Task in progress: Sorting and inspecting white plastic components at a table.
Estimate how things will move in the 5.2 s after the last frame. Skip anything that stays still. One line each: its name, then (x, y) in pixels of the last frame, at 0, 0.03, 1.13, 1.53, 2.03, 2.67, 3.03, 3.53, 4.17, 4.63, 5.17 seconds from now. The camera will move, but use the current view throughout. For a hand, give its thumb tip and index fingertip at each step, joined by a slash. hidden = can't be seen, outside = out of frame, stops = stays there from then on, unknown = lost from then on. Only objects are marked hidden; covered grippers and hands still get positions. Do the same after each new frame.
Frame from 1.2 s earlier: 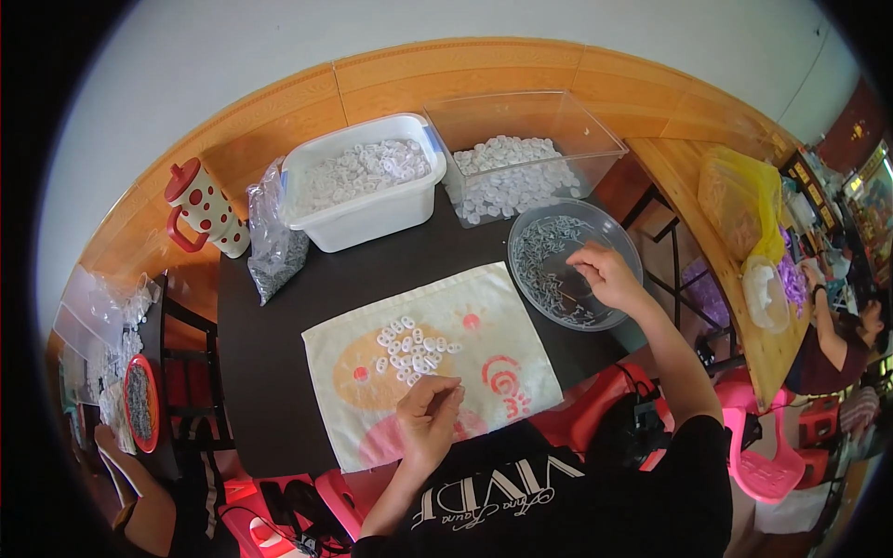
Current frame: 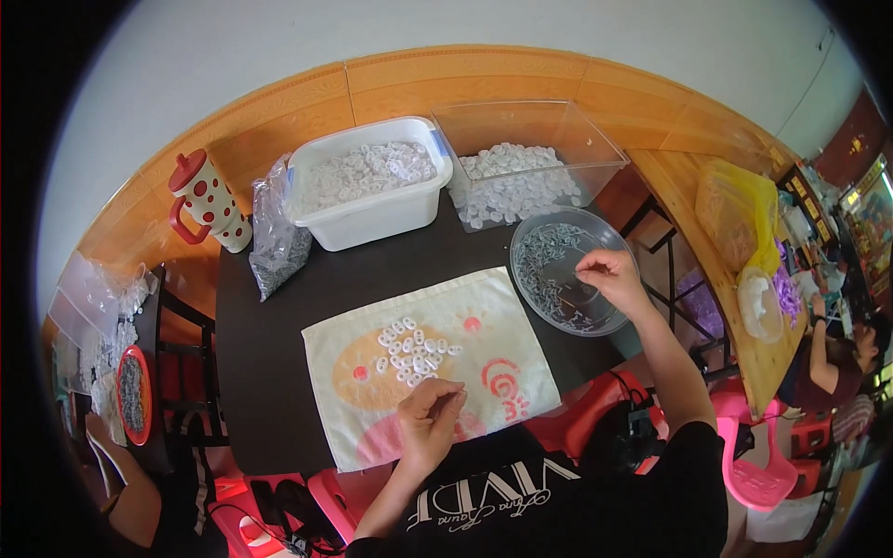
small metal pin: (586, 269) (584, 268) (468, 382) (462, 384) (466, 381) (461, 381) (461, 385) hidden hidden hidden hidden
left hand: (458, 397)/(458, 389) (458, 398)/(458, 390) (460, 393)/(456, 371) (458, 392)/(454, 376) (460, 389)/(455, 376) (458, 391)/(456, 378) (457, 392)/(457, 382) (458, 387)/(458, 381) (447, 386)/(444, 372) (448, 386)/(447, 371) (465, 388)/(459, 375)
right hand: (579, 272)/(575, 270) (579, 272)/(576, 269) (474, 382)/(475, 380) (465, 385)/(470, 382) (468, 381)/(470, 375) (471, 382)/(458, 377) (475, 386)/(457, 382) (478, 370)/(469, 361) (485, 362)/(480, 357) (476, 364)/(468, 357) (506, 365)/(495, 362)

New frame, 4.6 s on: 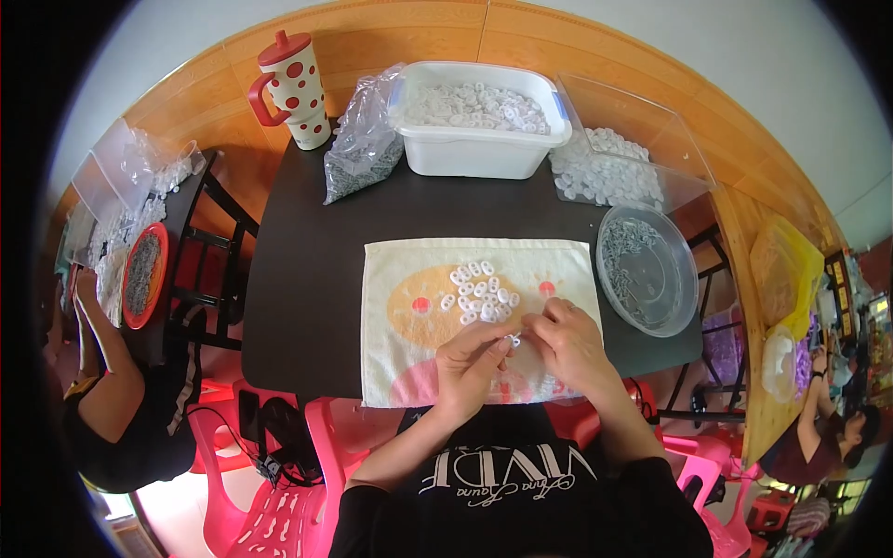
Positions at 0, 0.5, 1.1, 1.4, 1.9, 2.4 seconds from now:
small white plastic piece: (513, 340) (519, 339) (536, 342) (534, 344) stops
white oval plastic piece: hidden hidden (551, 330) (547, 329) (542, 331) (533, 338)
left hand: (504, 345)/(511, 329) (521, 351)/(521, 336) (529, 349)/(534, 327) (530, 354)/(536, 326) (525, 355)/(530, 327) (524, 352)/(527, 326)
right hand: (535, 330)/(530, 321) (563, 340)/(556, 333) (558, 329)/(558, 322) (554, 330)/(552, 324) (549, 332)/(547, 328) (540, 340)/(537, 337)

